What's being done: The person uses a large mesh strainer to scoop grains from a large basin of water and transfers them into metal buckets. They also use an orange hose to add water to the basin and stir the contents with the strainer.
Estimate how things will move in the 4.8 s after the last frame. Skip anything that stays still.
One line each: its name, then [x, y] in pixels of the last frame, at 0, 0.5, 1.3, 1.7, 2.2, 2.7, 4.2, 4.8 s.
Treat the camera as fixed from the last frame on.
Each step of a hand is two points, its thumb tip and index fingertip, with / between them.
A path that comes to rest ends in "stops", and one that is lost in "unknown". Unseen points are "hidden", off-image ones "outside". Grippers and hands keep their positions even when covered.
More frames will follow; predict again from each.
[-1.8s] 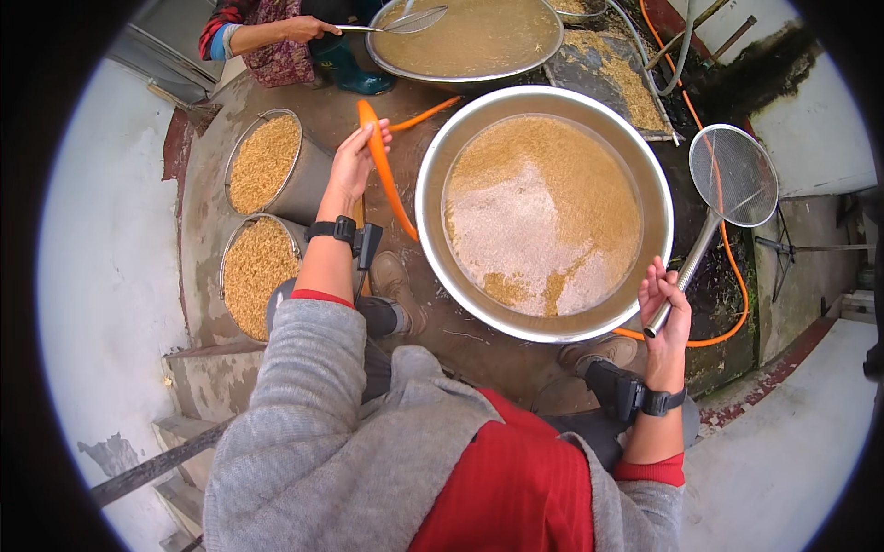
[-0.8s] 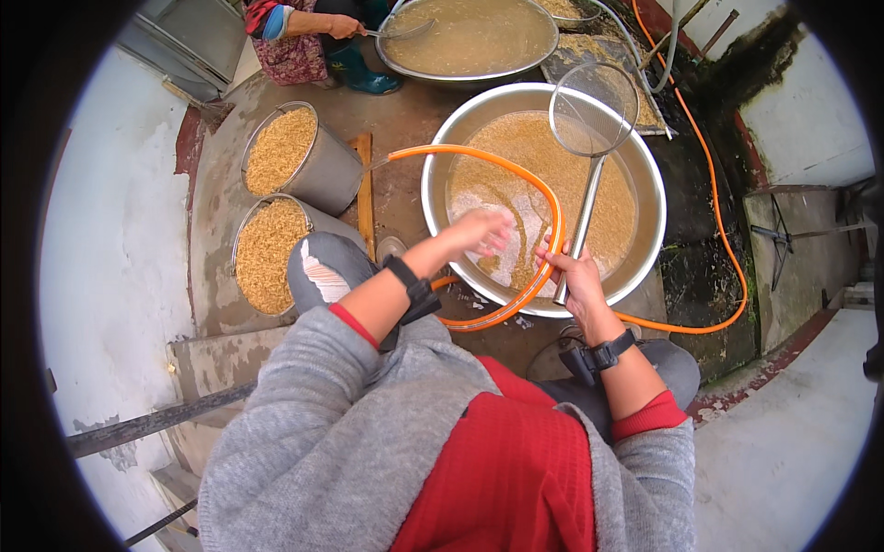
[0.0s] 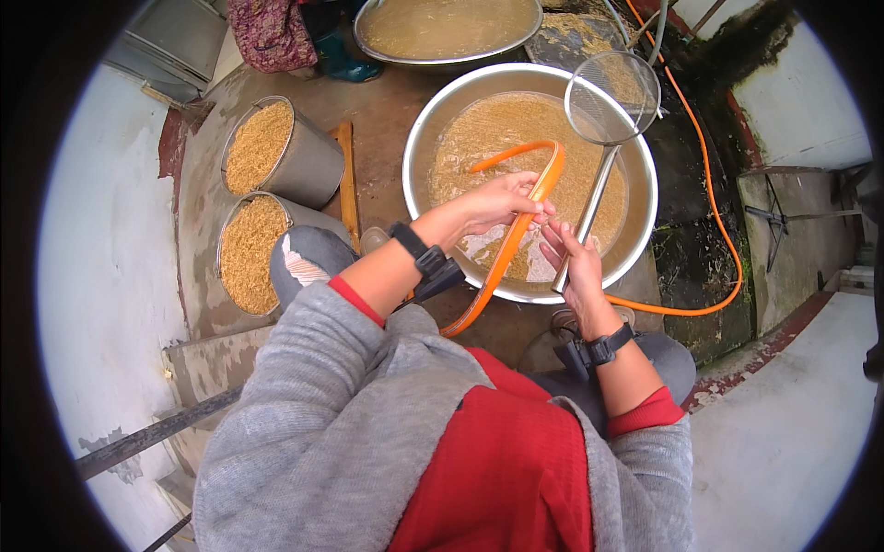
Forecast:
orange hose: [543, 189] [604, 201] [438, 205] [437, 205] [448, 212] [449, 198] stops
long-handled metal mesh strainer: [612, 135] [677, 106] [682, 103] [713, 150] [706, 118] [677, 118] [665, 117] [660, 117]
left hand: [544, 208]/[552, 190] [568, 201]/[569, 203] [457, 143]/[467, 151] [447, 138]/[462, 140] [459, 138]/[473, 144] [458, 137]/[469, 137] [451, 141]/[457, 133] [452, 140]/[459, 135]
right hand: [566, 223]/[560, 222] [600, 205]/[604, 193] [622, 206]/[631, 210] [660, 202]/[665, 207] [677, 187]/[676, 202] [660, 185]/[658, 201] [652, 186]/[650, 200] [650, 185]/[649, 202]

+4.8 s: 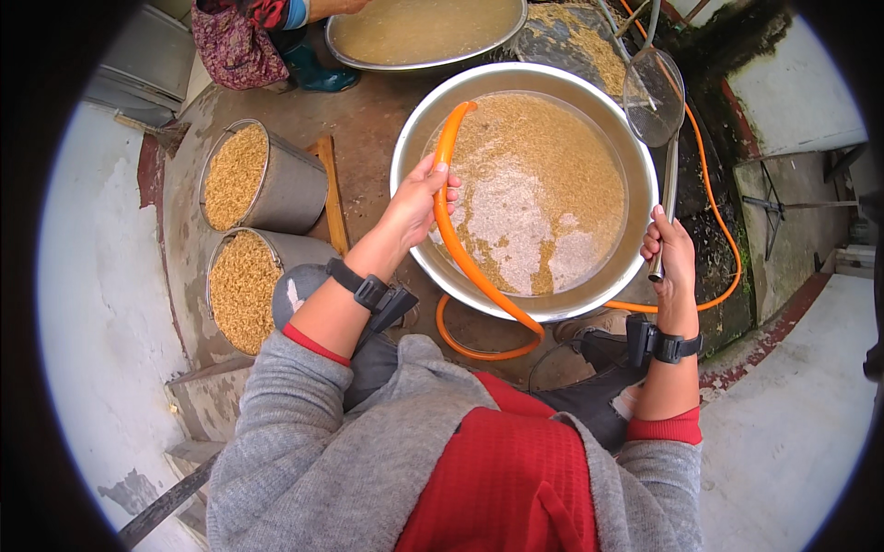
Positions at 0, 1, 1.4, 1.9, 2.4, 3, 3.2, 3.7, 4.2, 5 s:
orange hose: [446, 230] [435, 225] [451, 225] [435, 232] [441, 229] [458, 217] [467, 225] [452, 244] stops
long-handled metal mesh strainer: [670, 130] [660, 129] [669, 133] [657, 129] [658, 134] [668, 137] [666, 138] [663, 141] [660, 140] [655, 139]
left hand: [444, 164]/[451, 155] [415, 168]/[417, 158] [439, 158]/[440, 143] [409, 177]/[411, 169] [426, 167]/[424, 154] [454, 146]/[454, 127] [470, 153]/[472, 134] [453, 175]/[461, 169] [448, 176]/[454, 168] [449, 178]/[454, 169]

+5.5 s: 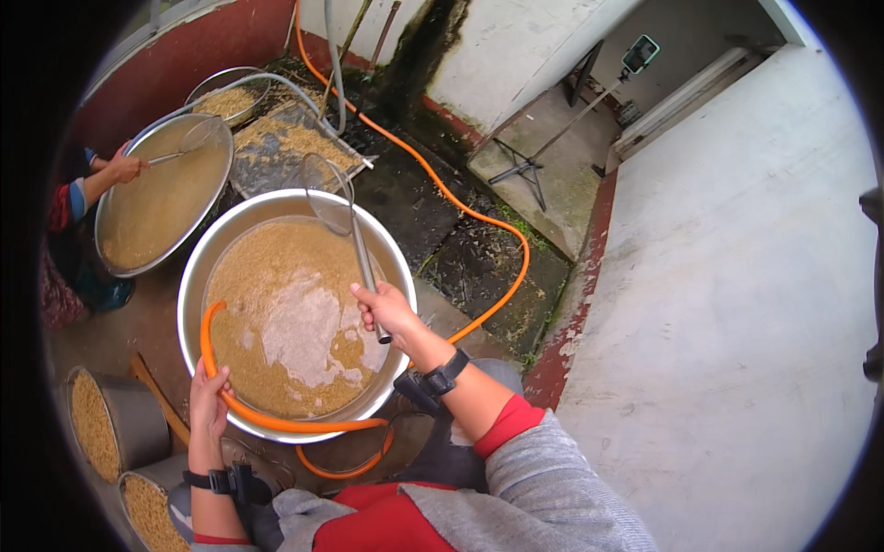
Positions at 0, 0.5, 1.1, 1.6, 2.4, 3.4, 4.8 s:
long-handled metal mesh strainer: [347, 211] [348, 205] [348, 206] [345, 207] [342, 210] [340, 214] [334, 228]

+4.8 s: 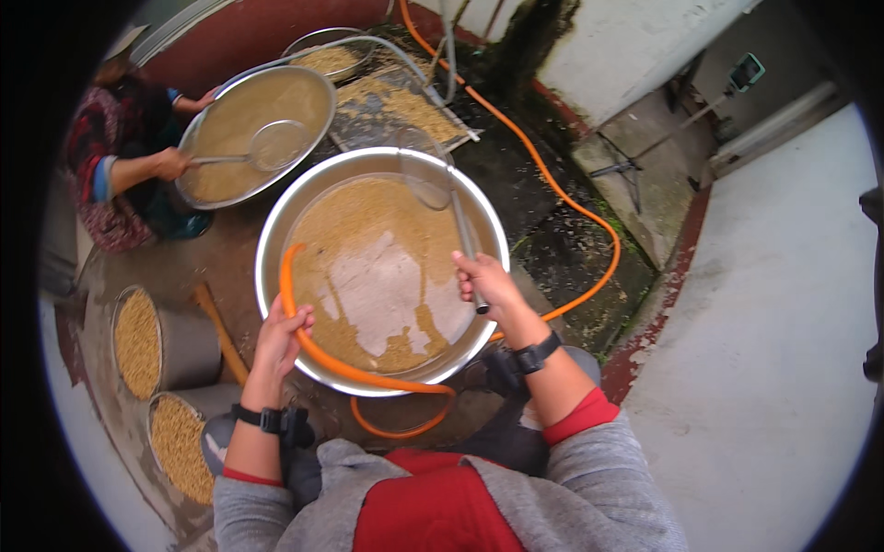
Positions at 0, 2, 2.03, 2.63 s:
left hand: [302, 311]/[294, 287] [304, 297]/[307, 283] [306, 298]/[311, 284] [299, 297]/[303, 284]

